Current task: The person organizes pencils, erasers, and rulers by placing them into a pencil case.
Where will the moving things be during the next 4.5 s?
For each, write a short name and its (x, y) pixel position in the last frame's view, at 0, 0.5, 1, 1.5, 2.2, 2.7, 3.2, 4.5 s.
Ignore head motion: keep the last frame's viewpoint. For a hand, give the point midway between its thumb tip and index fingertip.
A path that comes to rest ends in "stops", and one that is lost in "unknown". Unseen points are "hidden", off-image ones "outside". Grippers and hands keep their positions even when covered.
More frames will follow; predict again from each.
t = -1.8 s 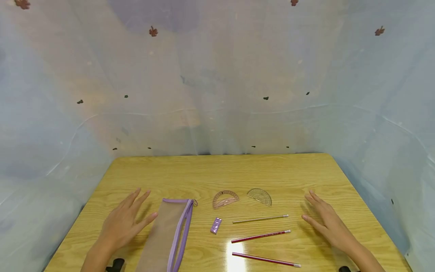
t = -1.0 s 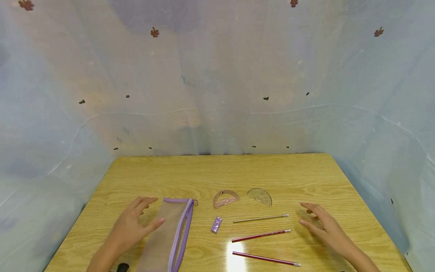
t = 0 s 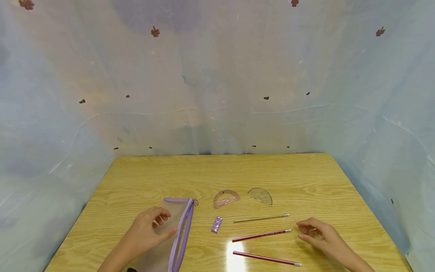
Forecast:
translucent mesh pencil case with purple trim: (169, 239) (169, 239) (169, 239) (169, 239) (169, 239) (169, 239) (169, 239) (176, 244)
left hand: (170, 225) (173, 227) (177, 229) stops
right hand: (297, 231) (295, 238) (293, 245) (290, 251) (286, 260) (287, 261) (285, 263) (286, 265)

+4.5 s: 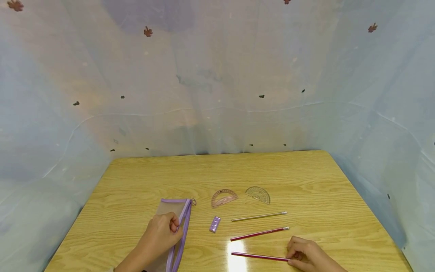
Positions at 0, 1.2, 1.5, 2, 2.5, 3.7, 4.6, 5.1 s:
red pencil: (265, 258) (265, 254) (265, 253) (262, 250) (255, 243) (235, 237) (224, 229) (216, 226)
right hand: (285, 263) (286, 260) (286, 259) (283, 257) (275, 252) (254, 246) (241, 239) (234, 235)

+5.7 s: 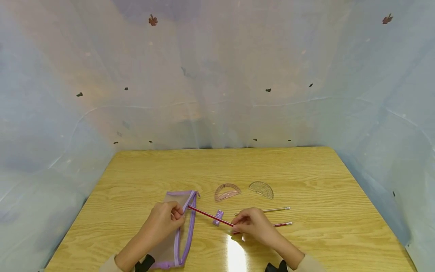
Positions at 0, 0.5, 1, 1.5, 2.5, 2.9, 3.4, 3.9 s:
red pencil: (213, 218) (206, 215) (201, 213) (196, 210) (189, 208) (187, 208) stops
right hand: (229, 228) (223, 228) (215, 226) (209, 224) (200, 221) (198, 221) (195, 221) (193, 223)

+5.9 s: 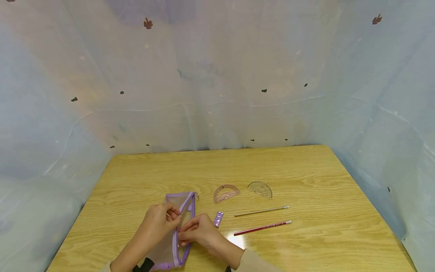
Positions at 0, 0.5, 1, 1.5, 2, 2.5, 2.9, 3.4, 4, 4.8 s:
right hand: (175, 237) (176, 236) (176, 235) (178, 235) (182, 234) (187, 231) (189, 229) (194, 226) (197, 226) (210, 222)

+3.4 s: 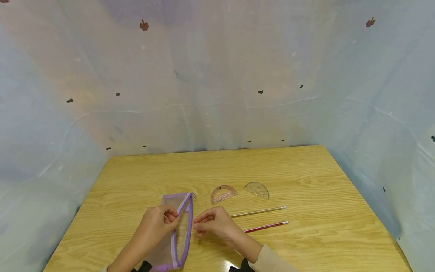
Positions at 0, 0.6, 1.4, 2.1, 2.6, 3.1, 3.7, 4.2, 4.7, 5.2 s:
right hand: (191, 227) (194, 227) (207, 223) (220, 221) (232, 218) (241, 216) (253, 213) (259, 214) (267, 214) (275, 215)

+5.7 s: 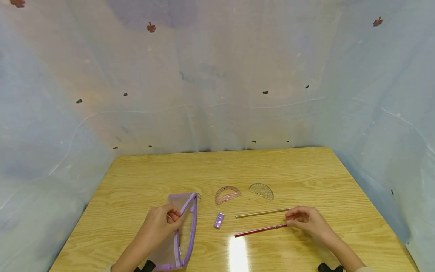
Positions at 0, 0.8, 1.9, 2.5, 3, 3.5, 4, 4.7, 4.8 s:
red pencil: (264, 230) (264, 230) (265, 230) (264, 225) (265, 221) stops

